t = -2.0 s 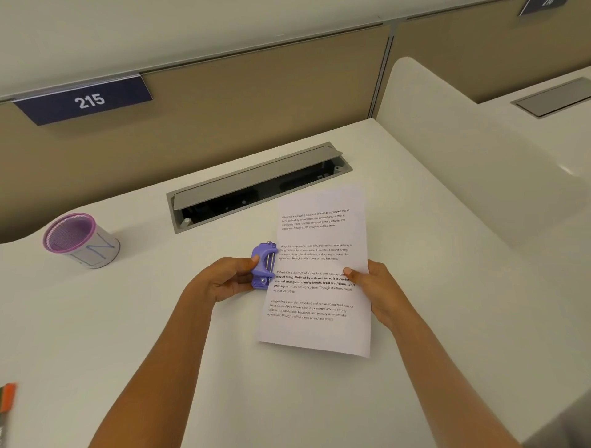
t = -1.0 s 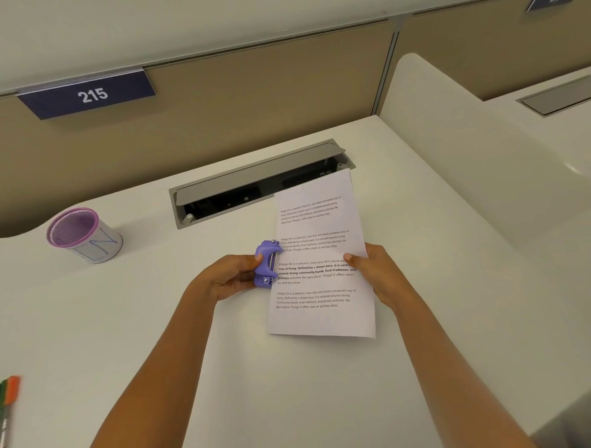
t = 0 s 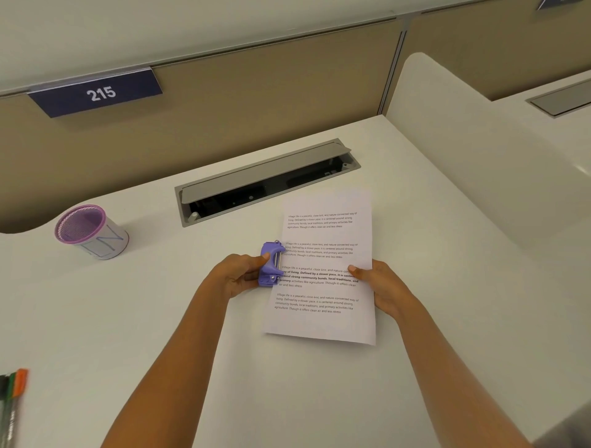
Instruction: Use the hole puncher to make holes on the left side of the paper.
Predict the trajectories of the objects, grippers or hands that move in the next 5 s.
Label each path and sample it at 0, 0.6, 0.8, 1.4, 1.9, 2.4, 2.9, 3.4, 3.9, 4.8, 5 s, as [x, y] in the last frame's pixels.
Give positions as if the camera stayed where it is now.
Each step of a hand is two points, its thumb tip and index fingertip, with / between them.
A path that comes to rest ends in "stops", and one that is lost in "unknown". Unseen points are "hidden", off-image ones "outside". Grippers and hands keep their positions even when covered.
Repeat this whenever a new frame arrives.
purple hole puncher: [271, 264] [271, 264] [270, 265] [271, 265] [261, 259] [261, 265] [264, 271] [265, 273] [266, 271] [272, 278] [273, 279]
printed sheet of paper: [325, 265] [323, 267] [323, 267] [325, 267] [335, 262] [336, 267] [330, 270] [327, 271] [324, 271] [320, 284] [320, 283]
left hand: [270, 258]/[267, 266] [270, 258]/[266, 265] [268, 260]/[265, 264] [268, 260]/[267, 264] [254, 252]/[254, 258] [253, 259]/[256, 263] [255, 265]/[260, 268] [258, 267]/[262, 270] [262, 266]/[265, 269] [272, 269]/[267, 277] [271, 270]/[266, 275]
right hand: [347, 270]/[341, 261] [345, 271]/[340, 263] [344, 271]/[339, 263] [347, 271]/[342, 264] [357, 267]/[351, 259] [358, 271]/[351, 262] [353, 272]/[346, 264] [350, 271]/[344, 263] [347, 268]/[340, 260] [343, 283]/[337, 276] [342, 282]/[336, 275]

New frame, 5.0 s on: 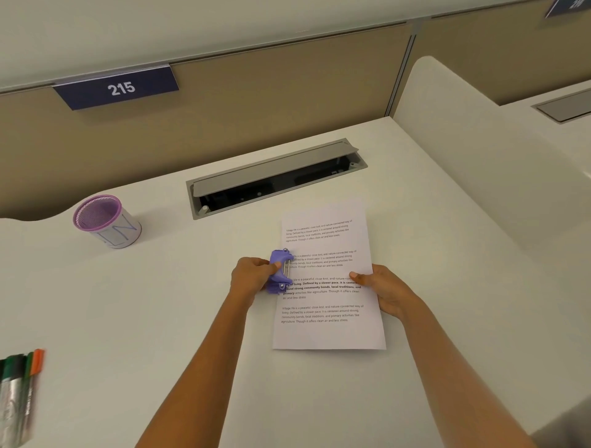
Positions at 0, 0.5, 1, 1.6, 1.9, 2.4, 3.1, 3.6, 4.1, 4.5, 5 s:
purple hole puncher: [281, 272] [282, 271] [284, 272] [286, 273] [283, 273] [280, 274] [283, 265] [259, 276] [269, 283] [274, 284] [275, 283]
printed sheet of paper: [326, 276] [326, 277] [327, 279] [329, 279] [334, 276] [347, 276] [357, 275] [372, 261] [400, 256] [409, 247] [415, 252]
left hand: [279, 263]/[274, 268] [273, 236]/[257, 229] [277, 242]/[259, 227] [278, 239]/[263, 233] [276, 252]/[263, 259] [280, 264]/[275, 272] [285, 275]/[278, 275] [262, 265]/[252, 266] [265, 274]/[262, 276] [267, 276]/[269, 277] [267, 277]/[270, 276]
right hand: [348, 276]/[342, 269] [348, 276]/[341, 270] [347, 278]/[342, 271] [350, 277]/[344, 272] [356, 278]/[349, 272] [371, 276]/[364, 269] [383, 276]/[376, 267] [402, 265]/[394, 257] [431, 251]/[422, 245] [438, 238]/[430, 235] [440, 237]/[433, 234]

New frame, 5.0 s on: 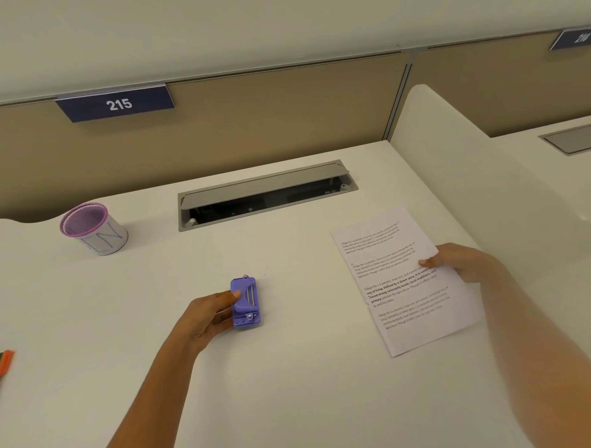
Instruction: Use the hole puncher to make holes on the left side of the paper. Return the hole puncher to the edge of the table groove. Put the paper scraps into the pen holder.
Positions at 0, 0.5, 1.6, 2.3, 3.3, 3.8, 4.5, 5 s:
purple hole puncher: [246, 302] [244, 304] [240, 295] [243, 256] [253, 227] stops
left hand: [238, 295]/[242, 295] [237, 296]/[240, 296] [239, 309]/[235, 287] [221, 257]/[219, 253] [234, 226]/[228, 233] [224, 243]/[225, 240] [210, 314]/[227, 288] [213, 320]/[223, 299]
right hand: [422, 267]/[416, 263] [418, 265]/[431, 269] [246, 310]/[240, 282] [247, 250]/[251, 243] [255, 216]/[264, 214] [279, 217]/[284, 211] [276, 284]/[266, 273] [286, 291]/[273, 281]

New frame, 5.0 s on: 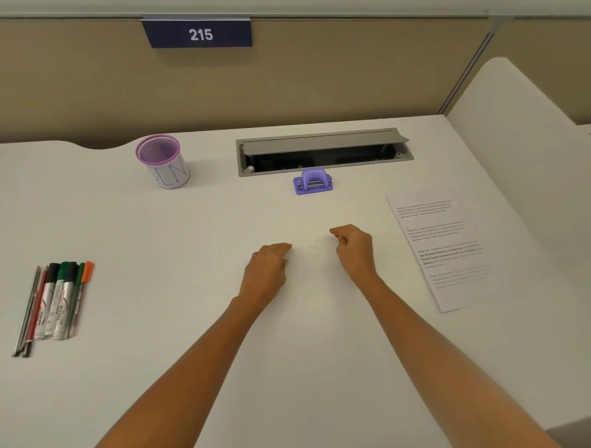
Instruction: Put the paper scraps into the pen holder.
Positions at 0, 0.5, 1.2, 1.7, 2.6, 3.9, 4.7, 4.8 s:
tiny white paper scraps: [312, 247] [312, 246] [312, 245] [336, 232] [350, 240] [158, 137] hidden hidden
left hand: [279, 260]/[287, 243] [289, 258]/[291, 241] [292, 261]/[292, 247] [305, 253]/[307, 245] [299, 253]/[302, 244] [127, 139]/[132, 143] [139, 139]/[139, 138] [137, 139]/[135, 138]
right hand: [349, 243]/[334, 232] [321, 255]/[313, 252] [320, 249]/[315, 244] [333, 234]/[330, 232] [352, 238]/[350, 235] [159, 138]/[156, 137] [152, 145]/[154, 140] [147, 147]/[152, 141]

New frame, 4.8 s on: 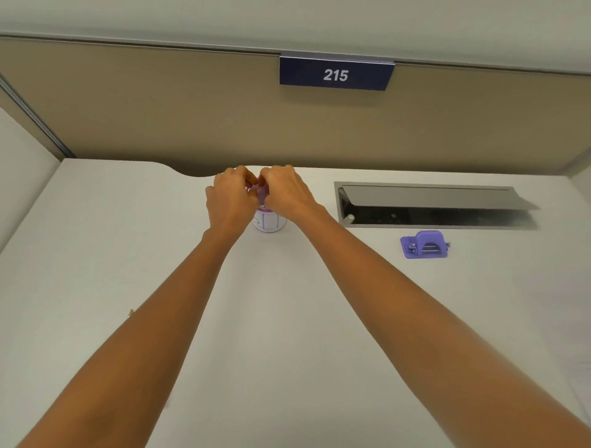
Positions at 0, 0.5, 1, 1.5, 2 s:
left hand: [255, 184]/[251, 181] [256, 209]/[258, 208] [366, 355]/[364, 326] [416, 400]/[409, 366] [414, 424]/[420, 423]
right hand: [262, 193]/[266, 185] [291, 215]/[287, 215] [466, 325]/[459, 303] [431, 396]/[426, 361] [469, 429]/[463, 424]

